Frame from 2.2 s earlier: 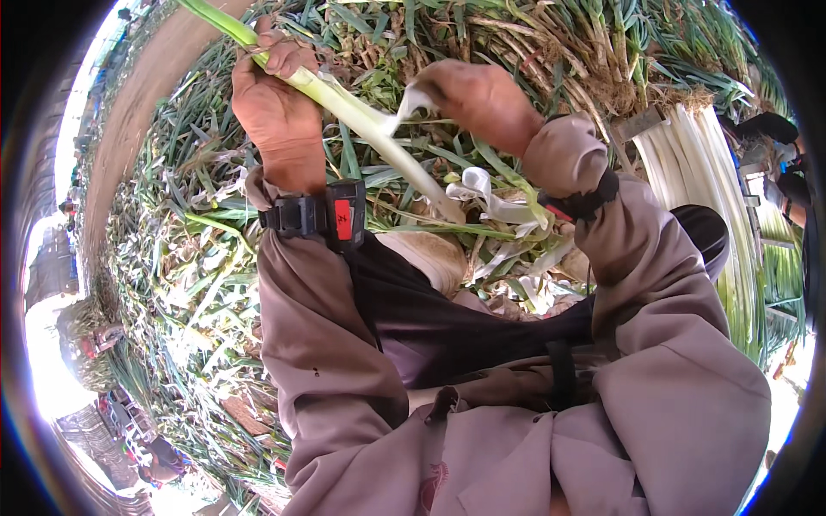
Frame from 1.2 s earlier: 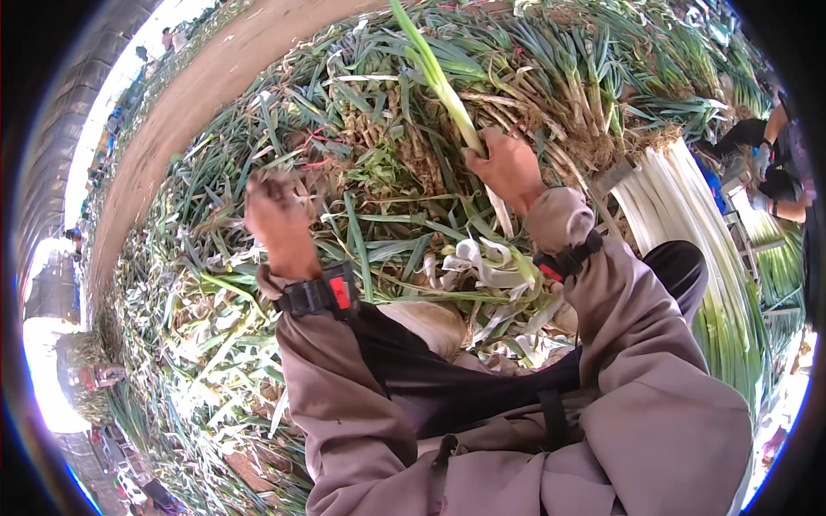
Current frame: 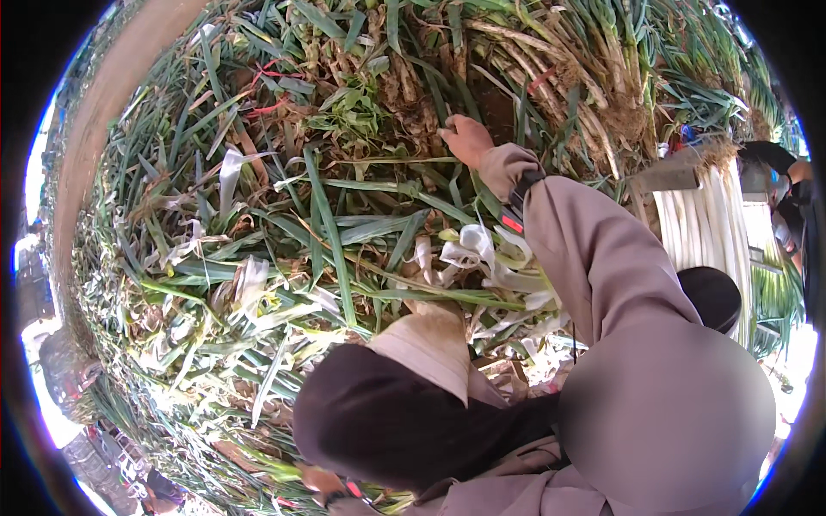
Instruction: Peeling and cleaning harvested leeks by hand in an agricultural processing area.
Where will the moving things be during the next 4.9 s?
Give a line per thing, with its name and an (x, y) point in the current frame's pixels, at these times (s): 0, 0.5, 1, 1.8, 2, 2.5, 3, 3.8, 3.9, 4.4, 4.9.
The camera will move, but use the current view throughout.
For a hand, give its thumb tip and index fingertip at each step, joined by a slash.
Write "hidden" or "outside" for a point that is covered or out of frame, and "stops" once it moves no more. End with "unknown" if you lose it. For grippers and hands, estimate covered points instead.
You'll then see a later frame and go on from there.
leek with pale green stalk: (294, 475) (338, 495) hidden hidden hidden hidden hidden hidden hidden hidden hidden
slender leek with long green leaves: hidden (408, 102) (450, 190) (457, 228) (503, 329) (435, 216) (267, 189) (445, 270) (370, 255) (343, 261) (251, 249)
left hand: (313, 443)/(297, 441) (343, 472)/(349, 473) (395, 493)/(381, 492) (343, 167)/(371, 165) (369, 128)/(394, 121) (323, 131)/(278, 104) (145, 205)/(144, 166) (205, 163)/(289, 85) (128, 212)/(192, 129) (98, 224)/(152, 128) (52, 246)/(76, 196)
right hand: (435, 131)/(446, 126) (419, 119)/(424, 117) (505, 308)/(506, 302) (572, 501)/(555, 475) (564, 438)/(557, 411) (504, 300)/(524, 217) (532, 251)/(515, 232) (468, 246)/(462, 197) (469, 297)/(469, 256) (466, 288)/(452, 224) (513, 354)/(511, 322)

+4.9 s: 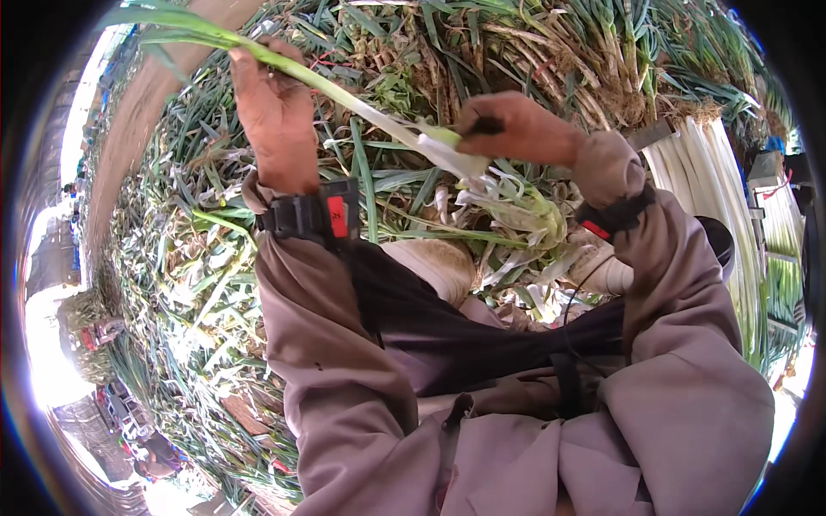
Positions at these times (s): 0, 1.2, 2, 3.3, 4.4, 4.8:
slender leek with long green leaves: (328, 89) (284, 135) (394, 93) (346, 111) (319, 92) (314, 107)
left hand: (233, 55)/(253, 46) (185, 134)/(200, 129) (314, 45)/(341, 37) (232, 57)/(259, 46) (217, 64)/(231, 48) (212, 65)/(232, 51)
right hand: (460, 151)/(460, 139) (540, 192)/(543, 183) (356, 55)/(365, 42) (401, 135)/(393, 121) (364, 128)/(363, 114) (348, 136)/(353, 133)

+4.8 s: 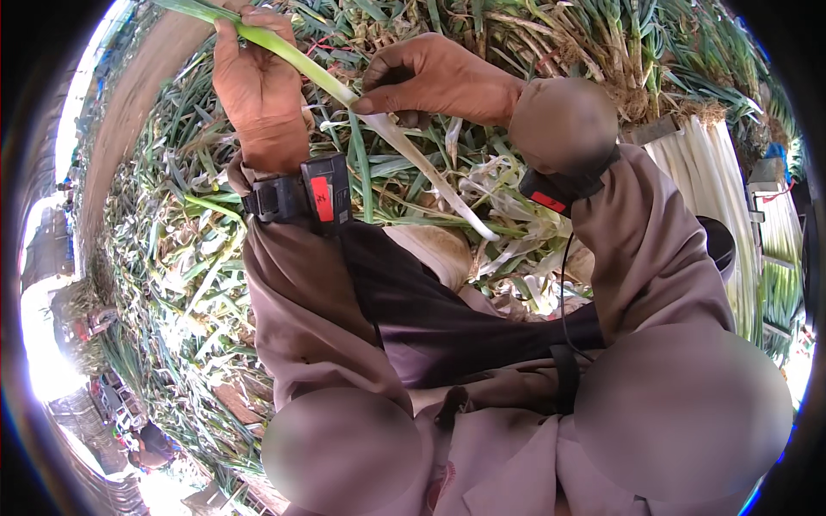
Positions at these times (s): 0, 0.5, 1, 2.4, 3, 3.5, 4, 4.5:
slender leek with long green leaves: (323, 80) (306, 93) (301, 98) hidden hidden hidden hidden hidden
thick leek with long white stalk: hidden hidden hidden (429, 35) (454, 38) (606, 4) (543, 52) (495, 48)
left hand: (215, 35)/(237, 22) (179, 78)/(203, 66) (175, 93)/(196, 82) (352, 300)/(350, 302) (351, 209)/(356, 208) (330, 94)/(333, 87) outside outside
right hand: (359, 111)/(363, 108) (480, 128)/(488, 137) (497, 159)/(499, 141) (428, 58)/(444, 56) (488, 99)/(488, 107) (694, 83)/(653, 84) (676, 286)/(681, 236) (507, 8)/(512, 28)

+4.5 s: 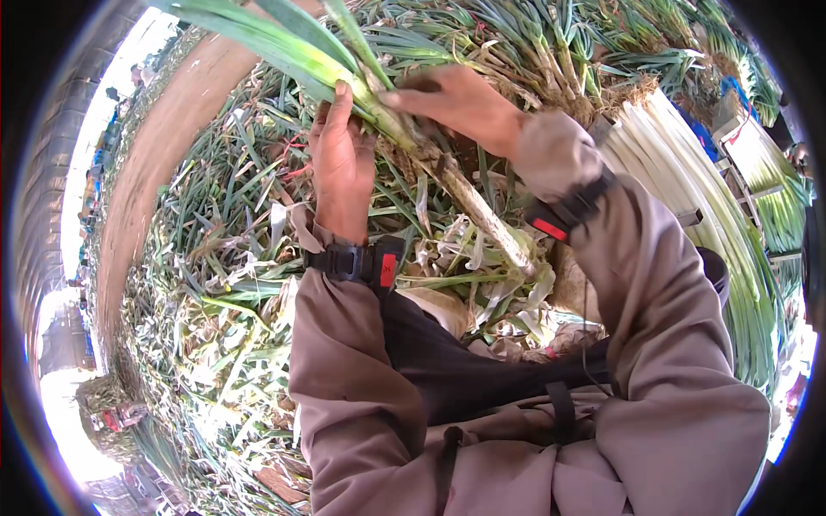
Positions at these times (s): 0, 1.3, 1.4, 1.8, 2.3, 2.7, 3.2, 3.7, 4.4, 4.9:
thick leek with long white stalk: (403, 135) (393, 143) (394, 141) (394, 146) (357, 145) (323, 156) (331, 167) (335, 193) (313, 139) (314, 146)
left hand: (336, 90)/(346, 81) (331, 88)/(304, 79) (340, 93)/(318, 78) (326, 97)/(339, 81) (292, 96)/(282, 84) (236, 116)/(223, 111) (232, 152)/(232, 143) (226, 187)/(241, 176) (194, 170)/(218, 145) (202, 149)/(232, 131)
right hand: (388, 108)/(407, 116) (394, 148)/(374, 98) (386, 147)/(366, 105) (368, 125)/(370, 109) (420, 116)/(426, 101) (529, 235)/(527, 222) (463, 233)/(462, 215) (515, 232)/(514, 234) (458, 274)/(444, 269) (448, 188)/(447, 177)

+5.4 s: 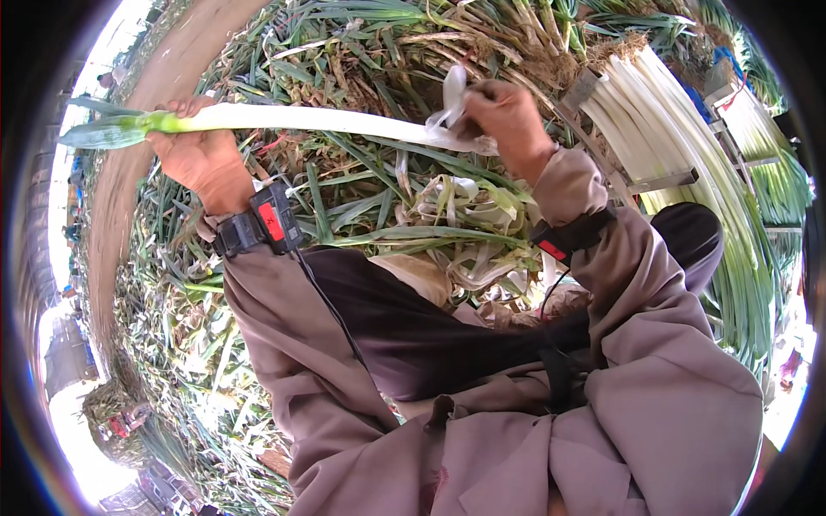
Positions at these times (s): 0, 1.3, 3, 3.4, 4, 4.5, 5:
thick leek with long white stalk: (284, 117) (299, 114) (294, 112) (260, 127) (246, 126) stops
left hand: (147, 136)/(166, 111) (169, 130)/(178, 117) (206, 74)/(217, 66) (158, 108)/(169, 95) (150, 127)/(170, 111) (151, 124)/(170, 108) (149, 131)/(172, 112)
right hand: (460, 100)/(455, 104) (489, 160)/(481, 152) (518, 14)/(505, 14) (526, 201)/(532, 193) (395, 169)/(396, 163) (392, 168)/(390, 158) (406, 162)/(404, 154)

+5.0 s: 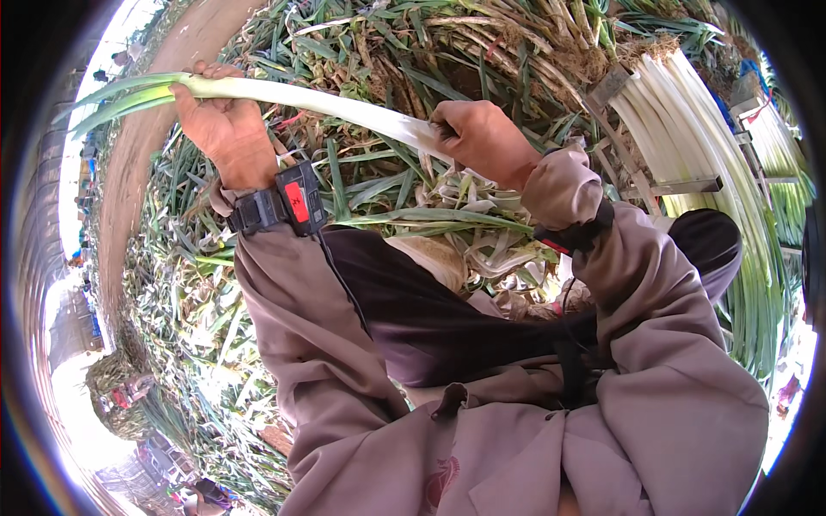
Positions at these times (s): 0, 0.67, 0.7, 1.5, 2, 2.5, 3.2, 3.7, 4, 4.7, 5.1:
thick leek with long white stalk: (274, 92) (283, 93) (284, 93) (302, 105) (293, 108) (289, 118) (314, 141) (310, 102) (316, 100) (301, 102) (313, 102)
left hand: (170, 92)/(196, 73) (182, 86)/(204, 73) (184, 86)/(206, 74) (165, 111)/(187, 54) (171, 97)/(193, 54) (166, 111)/(181, 76) (181, 107)/(199, 62) (176, 105)/(193, 99) (176, 109)/(198, 95) (194, 106)/(198, 101) (196, 107)/(205, 102)
right hand: (441, 139)/(438, 130) (429, 140)/(433, 130) (431, 137)/(436, 128) (583, 99)/(577, 102) (457, 172)/(452, 159) (522, 180)/(508, 155) (494, 175)/(470, 157) (556, 183)/(551, 172) (467, 163)/(467, 138) (526, 241)/(527, 232) (486, 148)/(486, 134)

